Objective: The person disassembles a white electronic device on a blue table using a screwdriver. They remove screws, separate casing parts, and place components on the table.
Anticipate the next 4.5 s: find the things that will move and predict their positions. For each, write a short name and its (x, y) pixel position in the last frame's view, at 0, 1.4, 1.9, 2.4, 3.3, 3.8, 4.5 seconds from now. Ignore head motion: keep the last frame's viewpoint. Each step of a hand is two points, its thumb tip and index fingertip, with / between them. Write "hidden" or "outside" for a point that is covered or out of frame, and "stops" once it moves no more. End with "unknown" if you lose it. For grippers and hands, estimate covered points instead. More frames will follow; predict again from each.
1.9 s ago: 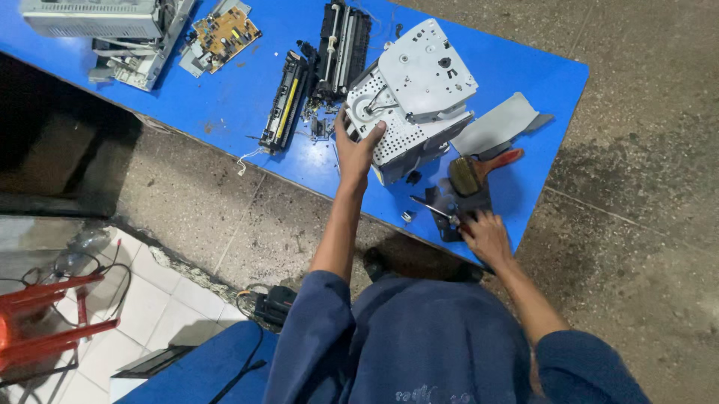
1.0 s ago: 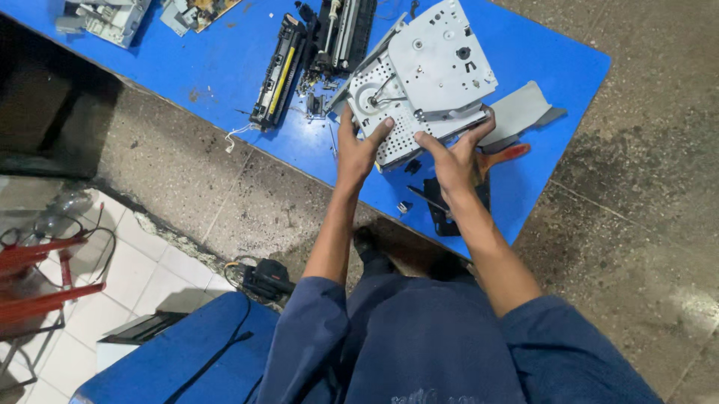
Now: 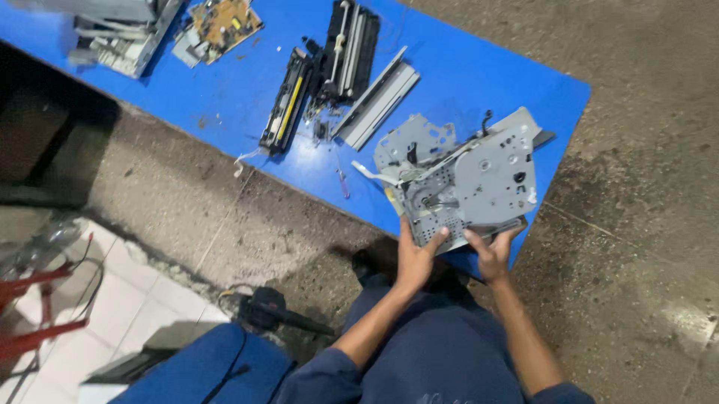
grey perforated metal printer chassis: (463, 189) (386, 132) (383, 118) (382, 118) (391, 122) (392, 117) (392, 112)
left hand: (446, 230)/(415, 207) (341, 127)/(357, 123) (340, 121)/(343, 98) (346, 125)/(349, 110) (346, 121)/(348, 107) (344, 122)/(346, 105) (350, 131)/(344, 112)
right hand: (468, 234)/(503, 206) (382, 120)/(431, 93) (350, 135)/(349, 101) (347, 132)/(347, 110) (401, 118)/(415, 83) (402, 113)/(410, 89) (414, 118)/(415, 100)

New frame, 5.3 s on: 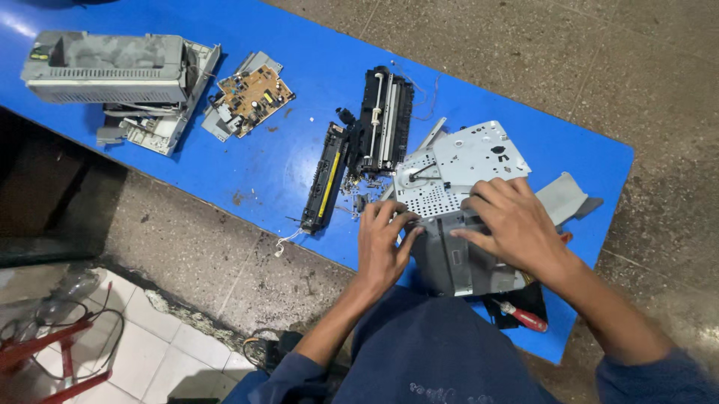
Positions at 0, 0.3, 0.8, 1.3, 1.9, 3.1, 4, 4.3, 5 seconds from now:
grey perforated metal printer chassis: (463, 200) (463, 192) (472, 184) (490, 183) (510, 178) (511, 182) (508, 189) (504, 185) (509, 188)
large red-handled screwdriver: (509, 309) (509, 309) (509, 309) (505, 306) (501, 303) (503, 306) (493, 312) (491, 307) (483, 324)
left hand: (421, 230)/(415, 217) (422, 232)/(419, 220) (430, 228)/(429, 216) (438, 244)/(445, 230) (466, 237)/(469, 231) (469, 246)/(473, 235) (468, 253)/(472, 242) (466, 256)/(471, 241) (477, 258)/(474, 244)
right hand: (456, 236)/(470, 208) (433, 232)/(441, 217) (445, 231)/(449, 218) (486, 253)/(503, 244) (484, 298)/(484, 290) (490, 294)/(491, 280) (477, 285)/(480, 278) (482, 276)/(472, 275) (484, 273)/(483, 293)

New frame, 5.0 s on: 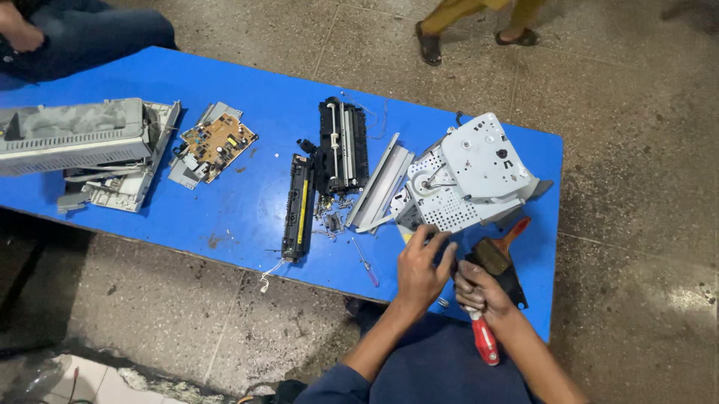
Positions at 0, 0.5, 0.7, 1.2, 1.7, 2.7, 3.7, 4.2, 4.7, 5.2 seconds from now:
large red-handled screwdriver: (473, 310) (479, 303) (487, 304) (480, 305) (484, 301) (482, 299) (473, 300) (477, 292) stops
left hand: (453, 245)/(449, 233) (452, 240)/(445, 232) (456, 245)/(439, 221) (447, 252)/(439, 231) (449, 258)/(448, 243) (432, 244)/(412, 237) (429, 226)/(431, 223) (453, 243)/(430, 220) (453, 239)/(430, 221) (452, 237)/(434, 224)
right hand: (465, 264)/(468, 283) (479, 331)/(479, 309) (492, 325)/(501, 301) (486, 318)/(491, 289) (499, 301)/(471, 289) (488, 321)/(493, 298) (488, 307)/(465, 287) (486, 319)/(504, 295) (480, 324)/(495, 298) (484, 322)/(495, 297)

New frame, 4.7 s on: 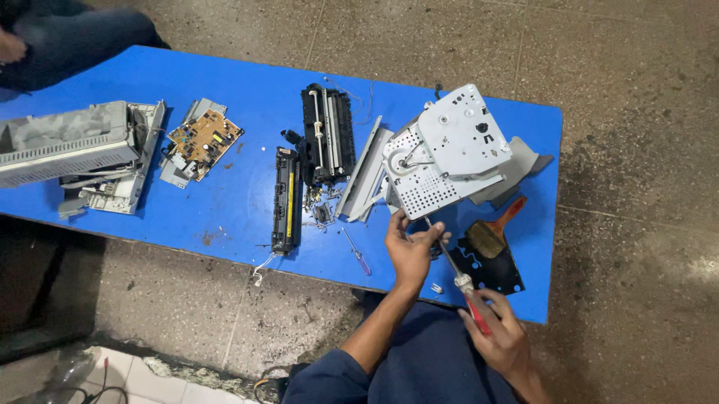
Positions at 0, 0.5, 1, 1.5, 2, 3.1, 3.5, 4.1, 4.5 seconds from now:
left hand: (439, 222)/(416, 205) (437, 221)/(421, 209) (441, 222)/(421, 212) (443, 220)/(421, 208) (442, 218)/(424, 208) (412, 206)/(416, 208) (413, 207)/(415, 210) (413, 207)/(418, 207) (428, 216)/(417, 205)
right hand: (469, 307)/(482, 281) (473, 306)/(485, 279) (471, 303)/(462, 284) (480, 297)/(463, 280) (475, 303)/(482, 280) (461, 303)/(474, 276) (472, 284)/(453, 267) (465, 284)/(446, 262) (460, 305)/(473, 273)

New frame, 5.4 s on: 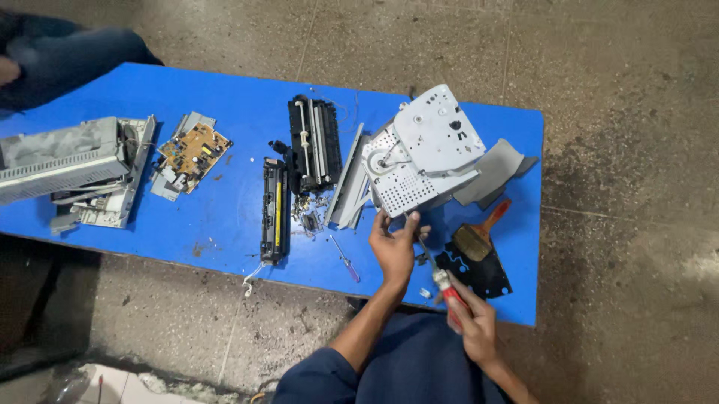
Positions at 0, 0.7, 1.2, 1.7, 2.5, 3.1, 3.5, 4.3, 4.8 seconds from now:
large red-handled screwdriver: (440, 277) (453, 282) (452, 281) (463, 288) (467, 306) (497, 300) (528, 288) (519, 280) (515, 278)
left hand: (415, 216)/(402, 208) (426, 220)/(409, 205) (405, 221)/(393, 205) (323, 256)/(319, 252) (362, 236)/(357, 237) (442, 255)/(443, 249) (469, 244)/(468, 242) (477, 228)/(476, 225) (473, 215)/(480, 212)
right hand: (453, 297)/(457, 276) (462, 302)/(463, 276) (470, 303)/(462, 277) (467, 311)/(474, 285) (476, 322)/(468, 308) (511, 318)/(500, 295) (539, 306)/(529, 282) (529, 295)/(523, 273) (523, 294)/(519, 271)

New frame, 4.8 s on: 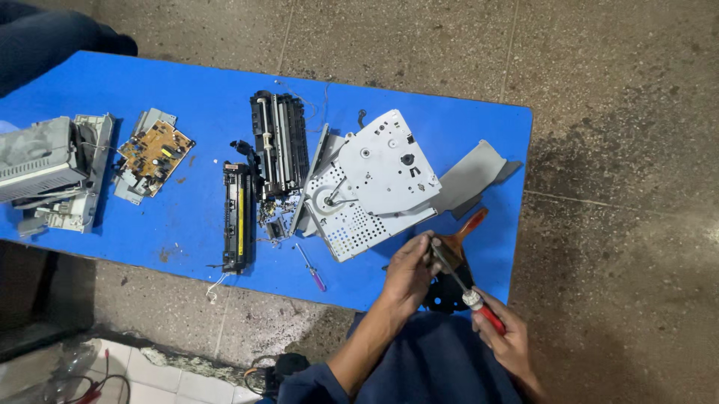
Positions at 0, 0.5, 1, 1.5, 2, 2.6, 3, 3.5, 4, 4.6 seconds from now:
grey perforated metal printer chassis: (371, 185) (371, 185) (371, 185) (382, 203) (381, 201) (376, 196) (375, 194) (371, 198) (373, 206) (374, 212)
left hand: (423, 240)/(433, 235) (425, 241)/(435, 236) (426, 236)/(437, 228) (430, 236)/(440, 229) (428, 230)/(439, 225) (424, 229)/(436, 225) (425, 227)/(437, 225) (423, 229)/(436, 229) (425, 244)/(419, 229) (423, 245)/(420, 230)
right hand: (477, 317)/(478, 290) (481, 317)/(481, 290) (477, 320)/(475, 292) (484, 314)/(481, 290) (481, 312)/(480, 283) (477, 317)/(476, 285) (479, 316)/(476, 286) (476, 314)/(475, 284) (473, 316)/(485, 292) (494, 303)/(484, 314)

